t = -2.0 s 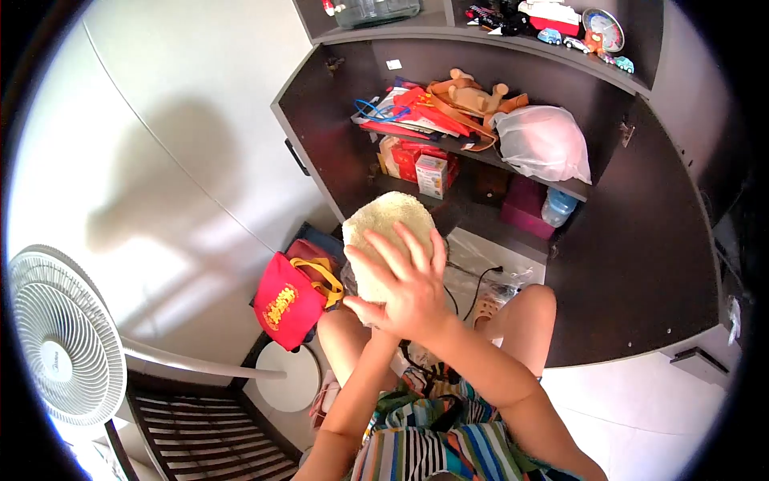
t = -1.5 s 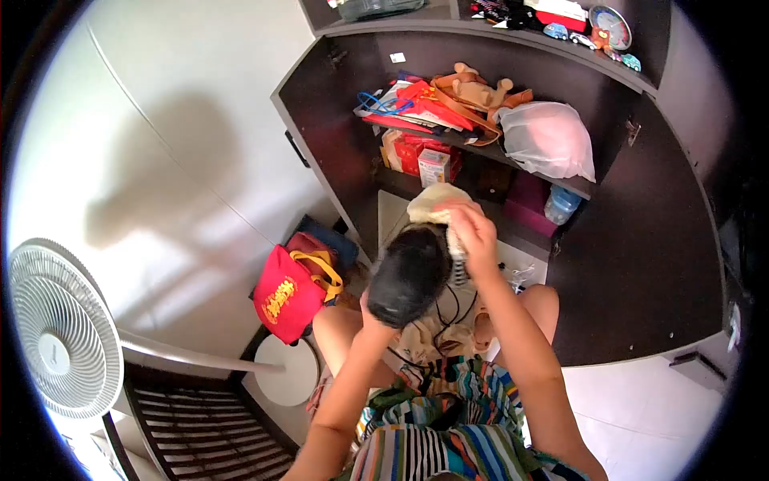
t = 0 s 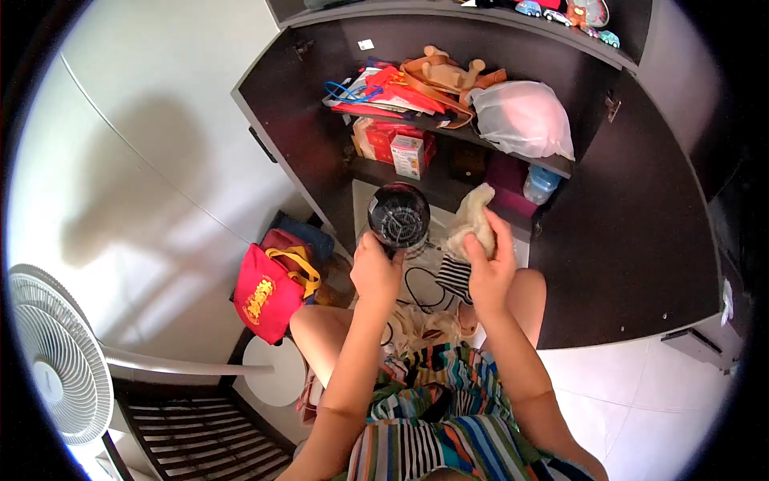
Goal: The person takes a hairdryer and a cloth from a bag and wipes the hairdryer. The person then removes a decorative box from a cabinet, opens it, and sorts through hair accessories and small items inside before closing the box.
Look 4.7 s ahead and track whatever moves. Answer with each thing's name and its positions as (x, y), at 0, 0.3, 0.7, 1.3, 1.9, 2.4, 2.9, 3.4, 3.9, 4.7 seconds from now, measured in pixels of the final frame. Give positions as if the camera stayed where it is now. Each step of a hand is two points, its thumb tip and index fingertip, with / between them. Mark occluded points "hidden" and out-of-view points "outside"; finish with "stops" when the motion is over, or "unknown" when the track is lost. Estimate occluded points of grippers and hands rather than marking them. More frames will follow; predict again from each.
black hairdryer: (398, 218) (381, 217) (351, 190) (343, 186) (351, 177) (279, 250) (199, 252) (323, 274) (164, 277) (328, 277)
cream cloth with striped cuff: (466, 234) (443, 211) (403, 223) (506, 347) (676, 289) hidden hidden hidden hidden hidden
left hand: (399, 253)/(377, 238) (398, 239)/(383, 236) (374, 217)/(387, 216) (351, 204)/(369, 192) (362, 208)/(374, 202) (316, 287)/(312, 267) (238, 291)/(232, 265) (338, 332)/(351, 298) (196, 321)/(193, 290) (379, 305)/(364, 279)
right hand: (469, 238)/(479, 215) (435, 241)/(428, 221) (385, 257)/(393, 217) (503, 366)/(515, 341) (672, 296)/(683, 288) (643, 370)/(638, 373) (401, 377)/(398, 378) (355, 309)/(364, 285) (442, 305)/(442, 301) (372, 274)/(375, 263)

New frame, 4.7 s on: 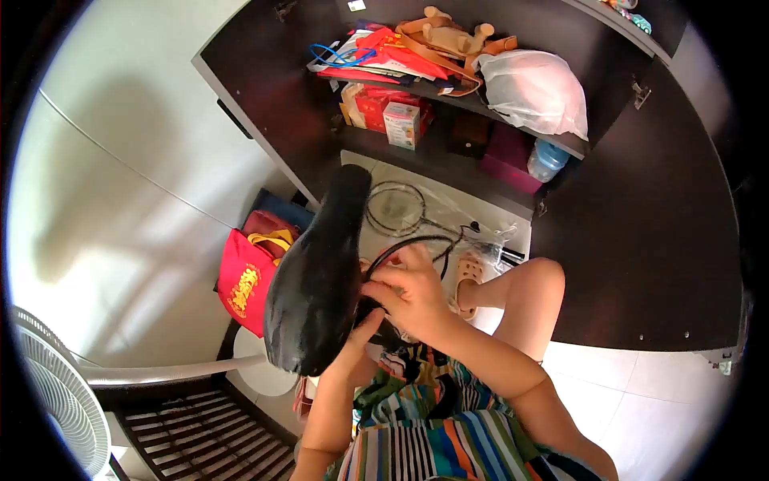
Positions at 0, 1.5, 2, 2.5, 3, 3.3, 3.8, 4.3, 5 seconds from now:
black hairdryer: (318, 286) (318, 291) (392, 274) (461, 261) (485, 278) (511, 260) (506, 258) (484, 258) (427, 290)
cream canvas tote bag: (424, 321) (424, 321) (424, 321) (424, 321) (424, 321) (415, 309) (406, 295) (404, 276) (376, 290)
left hand: (383, 317)/(363, 285) (352, 346)/(349, 317) (410, 305)/(390, 283) (456, 311)/(434, 275) (443, 318)/(446, 306) (385, 282)/(373, 290) (387, 285)/(391, 276) (400, 304)/(407, 272) (369, 283)/(344, 240)
right hand: (374, 282)/(378, 268) (421, 296)/(410, 294) (411, 336)/(398, 294) (465, 303)/(460, 291) (479, 318)/(471, 301) (484, 307)/(491, 283) (478, 309)/(482, 284) (462, 314)/(459, 289) (426, 340)/(416, 322)

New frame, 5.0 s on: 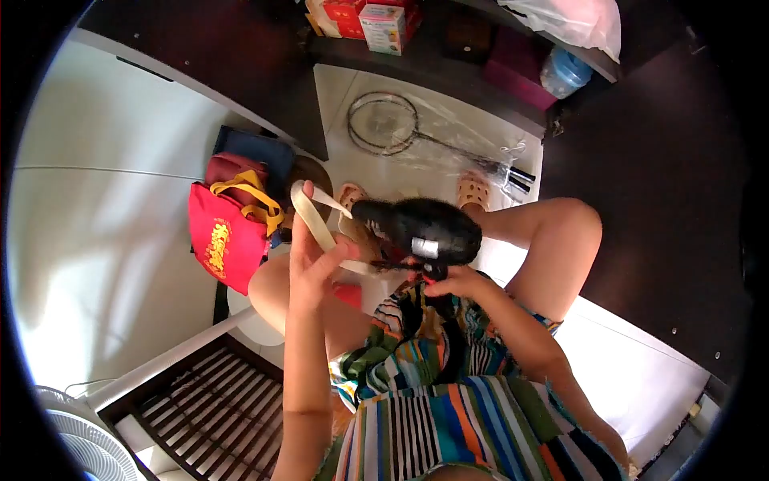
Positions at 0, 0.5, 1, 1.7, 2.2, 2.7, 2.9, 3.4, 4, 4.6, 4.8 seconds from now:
black hairdryer: (427, 230) (385, 240) (418, 262) (386, 240) (356, 235) (338, 199) (347, 194) (399, 168) hidden hidden hidden
cream canvas tote bag: (361, 240) (397, 234) (402, 241) (390, 234) (384, 229) (379, 200) (379, 191) (430, 168) (396, 169) (396, 161) (399, 160)
left hand: (344, 251)/(306, 188) (396, 321)/(396, 252) (396, 356)/(408, 299) (294, 319)/(285, 263) (267, 305)/(256, 257) (300, 262)/(289, 212) (299, 237)/(292, 195) (412, 171)/(390, 133) (428, 197)/(432, 184) (433, 166)/(410, 158) (440, 160)/(420, 153)
right hand: (428, 294)/(414, 269) (395, 283)/(390, 275) (393, 249)/(395, 255) (434, 212)/(436, 192) (442, 172)/(445, 169) (436, 101)/(435, 85) (454, 111)/(457, 89) (453, 120)/(452, 103) (433, 134)/(437, 113) (488, 151)/(483, 141) (539, 221)/(537, 213)

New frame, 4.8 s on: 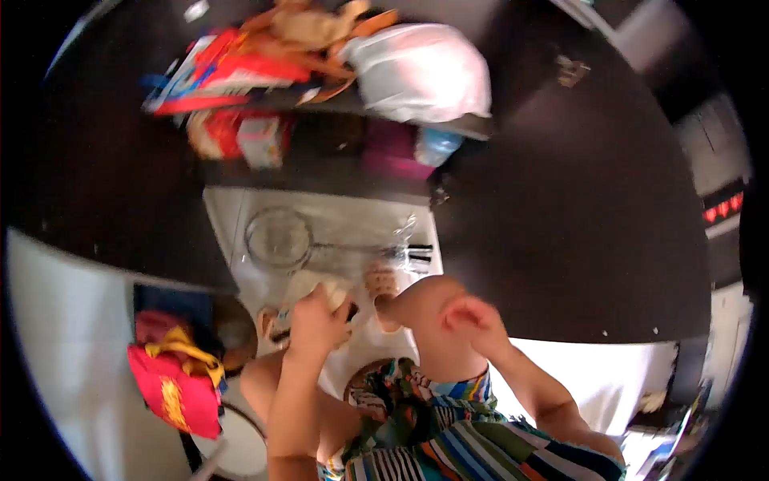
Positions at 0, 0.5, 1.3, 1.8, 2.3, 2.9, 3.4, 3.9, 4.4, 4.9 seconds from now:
cream cloth with striped cuff: hidden (585, 179) (518, 262) (457, 321) (352, 167) (392, 207) (355, 207) (355, 207) hidden hidden
cream canvas tote bag: (310, 297) (288, 318) (308, 308) (294, 305) (298, 310) (296, 309) (275, 312) stops
dark box with patterned wooden lid: (342, 135) (342, 135) (342, 135) (342, 135) (342, 135) (342, 135) (334, 133) (324, 152) (289, 221) (288, 367)
left hand: (348, 300)/(329, 297) (311, 313)/(297, 313) (345, 348)/(325, 327) (318, 331)/(306, 325) (322, 314)/(310, 313) (323, 318)/(311, 317) (361, 307)/(350, 294) (349, 296)/(334, 281) (282, 274)/(262, 252) (304, 425)/(252, 368)
right hand: (448, 319)/(445, 312) (599, 281)/(596, 282) (617, 274)/(606, 266) (460, 317)/(459, 310) (361, 184)/(352, 178) (406, 220)/(406, 212) (345, 151)/(343, 140) (340, 171)/(328, 164) (336, 271)/(317, 264) (305, 384)/(278, 325)

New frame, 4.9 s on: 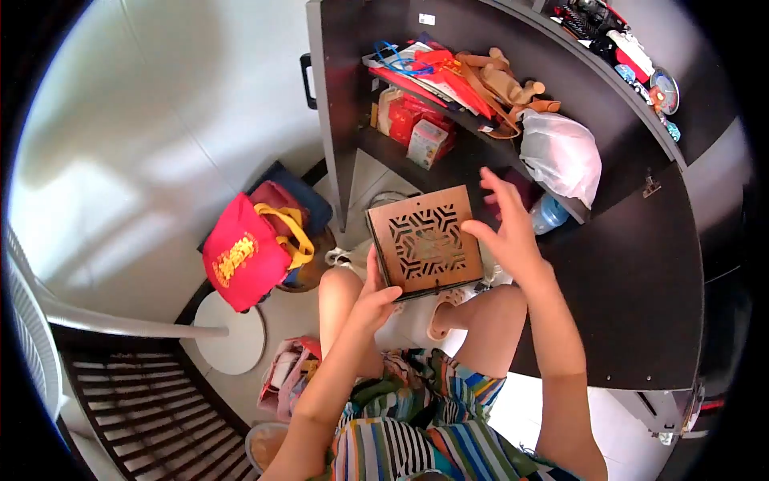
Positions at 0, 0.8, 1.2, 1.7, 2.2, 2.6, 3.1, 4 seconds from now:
dark box with patterned wooden lid: (425, 243) (389, 261) (401, 258) (426, 265) (418, 261) (414, 267) (412, 267) (427, 285)
white and blue item in plastic wrap: hidden (400, 260) (400, 260) (397, 266) (507, 236) (507, 245) (499, 243) (421, 308)
left hand: (400, 290)/(381, 243) (369, 314)/(365, 272) (384, 313)/(359, 262) (411, 324)/(371, 269) (397, 319)/(373, 267) (395, 326)/(372, 274) (393, 327)/(370, 274) (414, 338)/(384, 277)
right hand: (468, 223)/(482, 184) (500, 368)/(518, 359) (495, 350)/(483, 357) (416, 283)/(410, 251) (515, 235)/(522, 203) (512, 243)/(524, 216) (502, 244)/(517, 218) (441, 291)/(432, 263)

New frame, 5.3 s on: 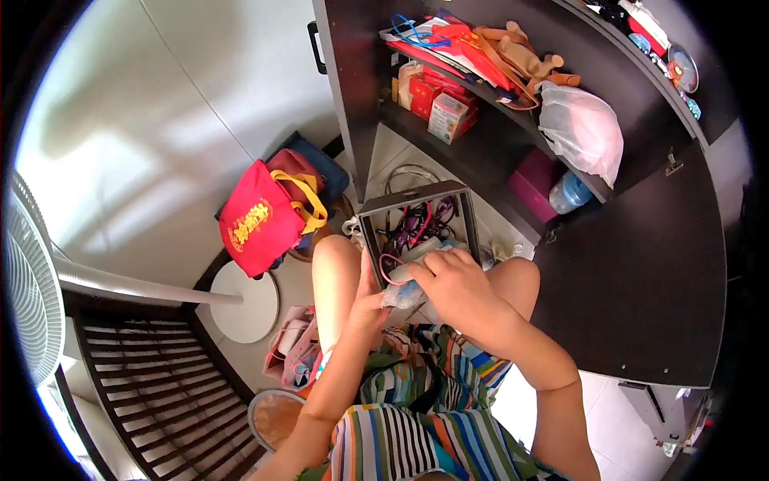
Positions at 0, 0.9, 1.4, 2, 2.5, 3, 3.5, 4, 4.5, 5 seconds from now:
dark box with patterned wooden lid: (419, 238) (425, 257) (445, 261) (473, 246) (449, 232) (456, 258) (433, 212) (411, 190) (383, 217) (371, 244)
white and blue item in plastic wrap: (411, 286) (312, 309) stops
left hand: (396, 298)/(380, 241) (396, 290)/(395, 264) (464, 277)/(462, 267) (502, 283)/(497, 270) (469, 266)/(468, 246) (438, 302)/(406, 255) (307, 430)/(301, 423) (325, 441)/(319, 434) (331, 438)/(328, 431) (331, 438)/(327, 431)
right hand: (430, 284)/(422, 272) (485, 272)/(484, 256) (526, 285)/(531, 278) (531, 284)/(533, 283) (552, 309)/(556, 310) (497, 257)/(510, 251) (463, 221)/(469, 212) (446, 199)/(447, 201) (416, 230)/(417, 239) (404, 257)/(401, 265)

